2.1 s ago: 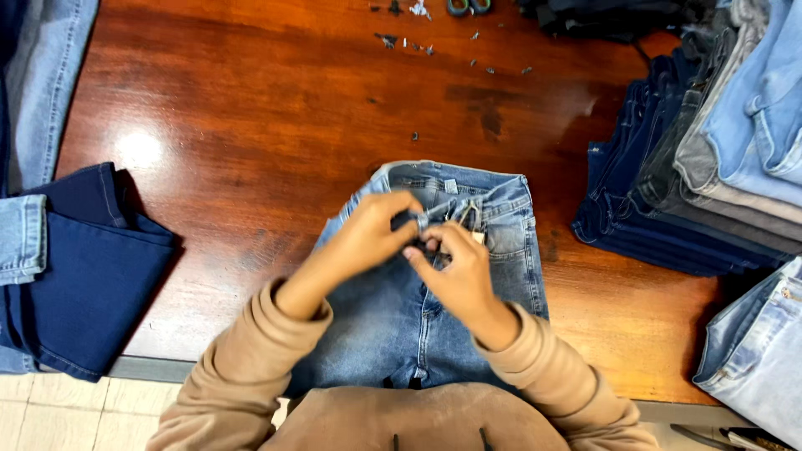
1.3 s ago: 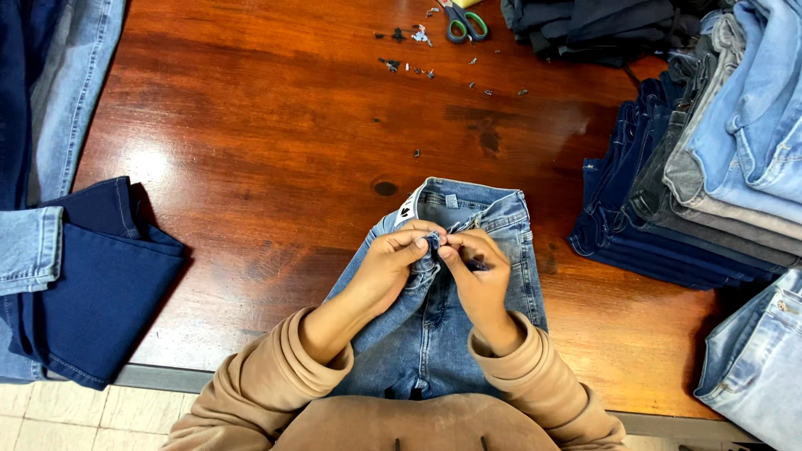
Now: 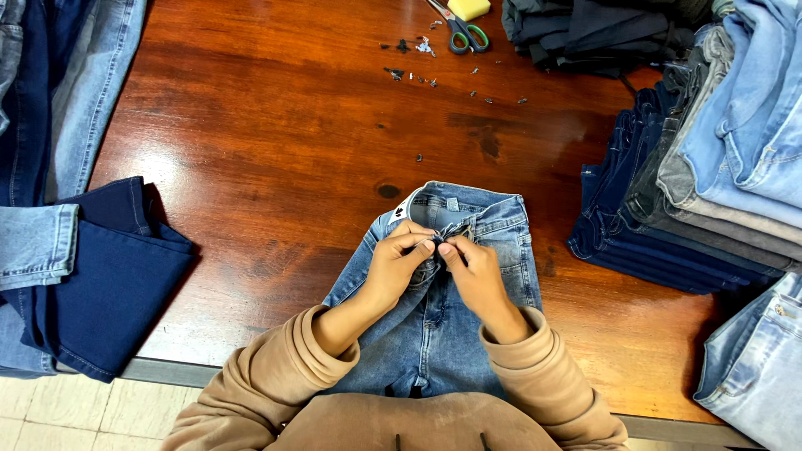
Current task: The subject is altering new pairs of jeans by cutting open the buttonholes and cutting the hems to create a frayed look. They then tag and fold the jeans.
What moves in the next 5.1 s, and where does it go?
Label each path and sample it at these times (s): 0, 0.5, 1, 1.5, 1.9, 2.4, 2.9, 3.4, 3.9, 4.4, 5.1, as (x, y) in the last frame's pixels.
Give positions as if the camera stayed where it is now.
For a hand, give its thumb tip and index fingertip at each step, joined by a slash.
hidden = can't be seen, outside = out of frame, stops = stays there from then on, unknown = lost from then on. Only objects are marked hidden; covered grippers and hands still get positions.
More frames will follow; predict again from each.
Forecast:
small dark blue thread snips: (454, 251) (453, 251) (455, 253) (457, 254) (459, 254) (463, 258) (479, 226) (484, 244) (464, 254) (463, 253) (447, 264)
left hand: (434, 242)/(438, 239) (427, 236)/(435, 238) (434, 242)/(439, 246) (434, 243)/(439, 248) (434, 247)/(439, 251) (435, 247)/(448, 251) (429, 240)/(440, 244) (434, 245)/(441, 249) (434, 251)/(440, 257) (430, 250)/(440, 257) (419, 242)/(416, 223)
right hand: (441, 245)/(440, 255) (442, 247)/(444, 251) (442, 249)/(444, 256) (442, 246)/(443, 257) (443, 246)/(443, 258) (440, 242)/(440, 242) (462, 219)/(462, 188) (470, 224)/(461, 227) (446, 238)/(441, 244) (440, 240)/(441, 242) (413, 266)/(419, 264)

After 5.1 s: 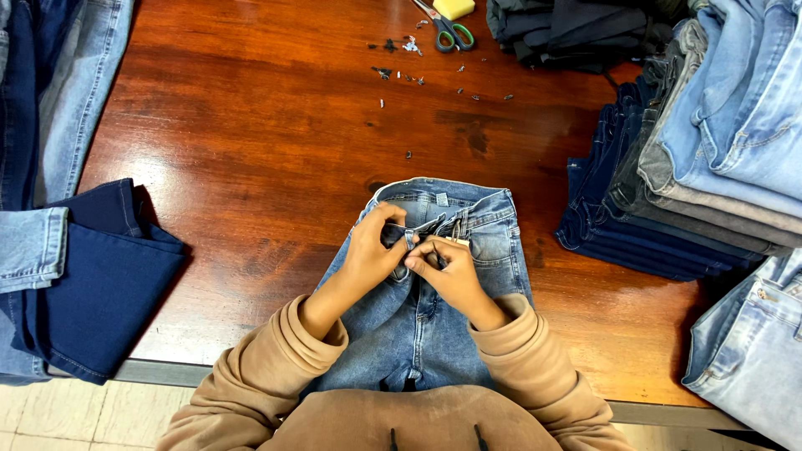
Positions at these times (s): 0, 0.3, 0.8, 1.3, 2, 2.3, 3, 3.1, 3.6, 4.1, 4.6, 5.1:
small dark blue thread snips: (437, 257) (452, 252) (541, 216) (459, 229) (452, 210) (469, 213) (480, 214) (482, 228) (463, 232) (486, 223) (469, 221) (477, 255)
left hand: (410, 236)/(406, 217) (395, 227)/(395, 228) (437, 221)/(427, 206) (436, 247)/(435, 241) (429, 209)/(436, 204) (434, 212)/(436, 211) (441, 216)/(472, 193) (448, 220)/(465, 214) (452, 220)/(464, 214) (452, 220)/(463, 211) (429, 208)/(435, 194) (431, 215)/(434, 214)
right hand: (404, 259)/(410, 258) (418, 247)/(421, 251) (524, 195)/(518, 195) (459, 246)/(457, 240) (443, 219)/(443, 209) (449, 213)/(449, 208) (456, 214)/(467, 199) (461, 224)/(465, 215) (455, 236)/(466, 236) (475, 219)/(474, 215) (457, 222)/(454, 203) (463, 239)/(462, 246)

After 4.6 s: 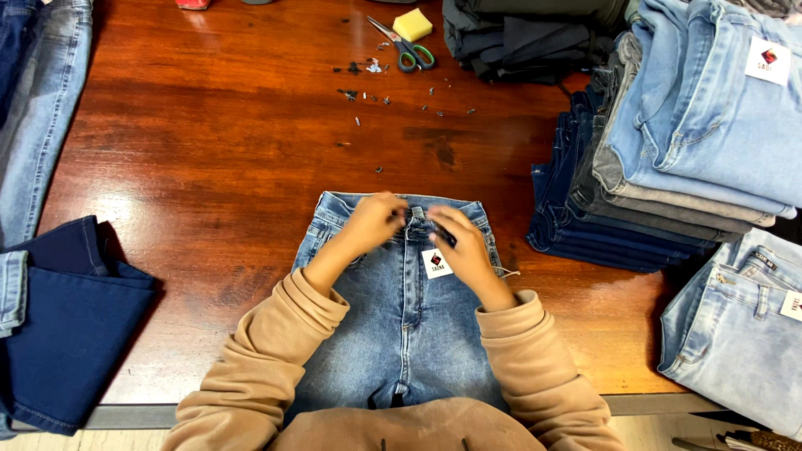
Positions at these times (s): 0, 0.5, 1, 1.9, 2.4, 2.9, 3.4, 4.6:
small dark blue thread snips: (442, 233) (452, 265) (443, 277) (452, 229) (453, 233) (482, 318) (453, 220) (436, 243)
left hand: (403, 223)/(409, 209) (406, 229)/(409, 229) (414, 247)/(415, 248) (417, 254)/(413, 242) (406, 309)/(404, 323) (417, 243)/(411, 243) (418, 239)/(413, 238) (423, 237)/(415, 238)
right hand: (431, 235)/(427, 216) (438, 251)/(437, 257) (439, 266)/(436, 271) (436, 235)/(432, 224) (443, 232)/(435, 225) (488, 325)/(472, 317) (438, 221)/(448, 224) (428, 248)/(429, 242)

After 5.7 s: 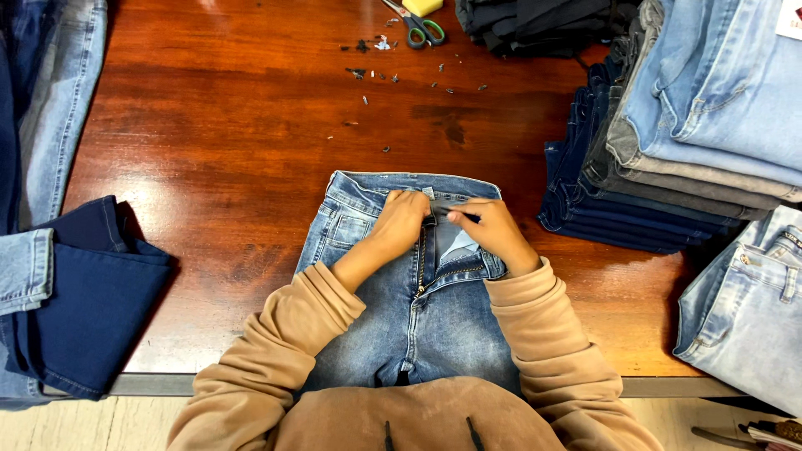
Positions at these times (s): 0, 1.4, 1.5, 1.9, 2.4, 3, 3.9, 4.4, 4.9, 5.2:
small dark blue thread snips: (461, 214) (507, 251) (505, 258) (494, 259) (496, 265) (498, 266) (496, 259) (507, 266) (504, 249) (497, 233)
left hand: (423, 210)/(424, 213) (472, 245)/(472, 249) (473, 245)/(470, 248) (476, 243)/(472, 246) (481, 243)/(479, 246) (486, 247)/(479, 248) (487, 240)/(480, 242) (323, 143)/(315, 83) (362, 171)/(372, 163) (383, 139)/(377, 110)
right hand: (449, 214)/(445, 210) (494, 250)/(488, 236) (492, 261)/(490, 245) (490, 261)/(485, 251) (495, 269)/(494, 262) (495, 271)/(494, 258) (494, 261)/(492, 254) (489, 264)/(508, 279) (479, 269)/(474, 242) (468, 236)/(467, 222)

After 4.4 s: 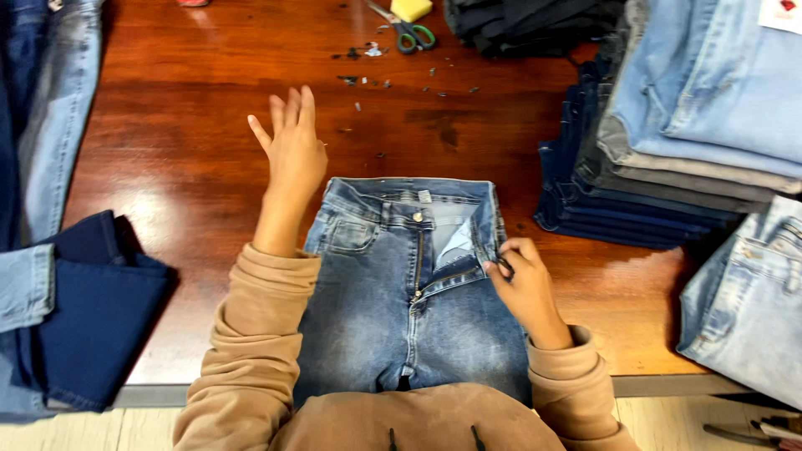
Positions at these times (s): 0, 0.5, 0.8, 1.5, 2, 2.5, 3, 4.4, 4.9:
faded medium-blue jeans with tag: (415, 294) (412, 296) (417, 295) (420, 291) (418, 286) (418, 284) (414, 293) (421, 278) (418, 279)
small dark blue thread snips: (504, 266) (499, 248) (492, 232) (486, 233) (506, 226) (525, 229) (478, 207) (445, 200) (449, 202)
left hand: (315, 149)/(305, 91) (356, 176)/(366, 167) (376, 143)/(369, 114) (363, 103)/(327, 97) (412, 152)/(408, 157) (412, 201)/(402, 194) (412, 299)/(417, 281) (422, 215)/(416, 216) (423, 241)/(418, 236)
right hand: (485, 264)/(505, 278) (474, 269)/(468, 243) (462, 237)/(461, 223) (457, 236)/(457, 228) (482, 231)/(476, 224) (495, 234)/(495, 238) (467, 220)/(457, 214) (435, 197)/(433, 192) (436, 201)/(429, 198)

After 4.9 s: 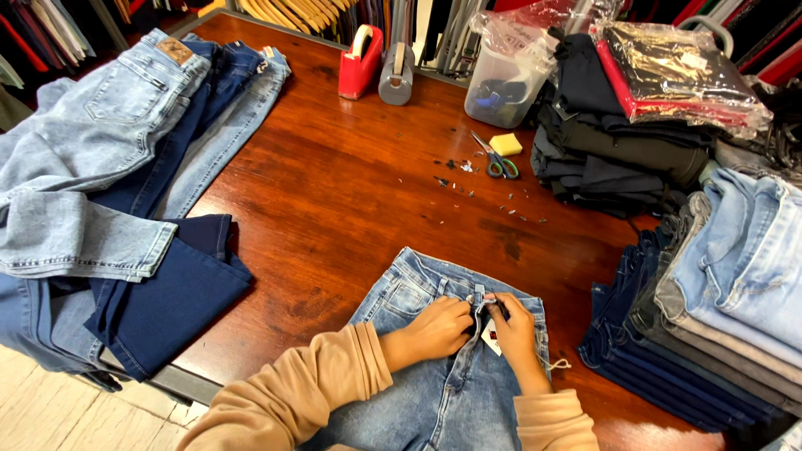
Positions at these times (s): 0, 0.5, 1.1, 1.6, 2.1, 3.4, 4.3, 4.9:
small dark blue thread snips: (501, 307) (503, 309) (503, 313) (504, 325) (492, 318) (500, 315) (546, 310) (568, 311)
left hand: (468, 334)/(465, 327) (470, 329)/(467, 324) (470, 307)/(467, 293) (478, 305)/(453, 287) (488, 298)/(477, 304) (475, 307)/(469, 298) (417, 267)/(418, 265) (419, 263)/(414, 265)
right hand: (490, 302)/(485, 297) (494, 300)/(491, 298) (489, 309)/(488, 304) (502, 315)/(491, 308) (475, 305)/(482, 304) (485, 314)/(491, 309) (534, 308)/(543, 298) (544, 311)/(549, 310)

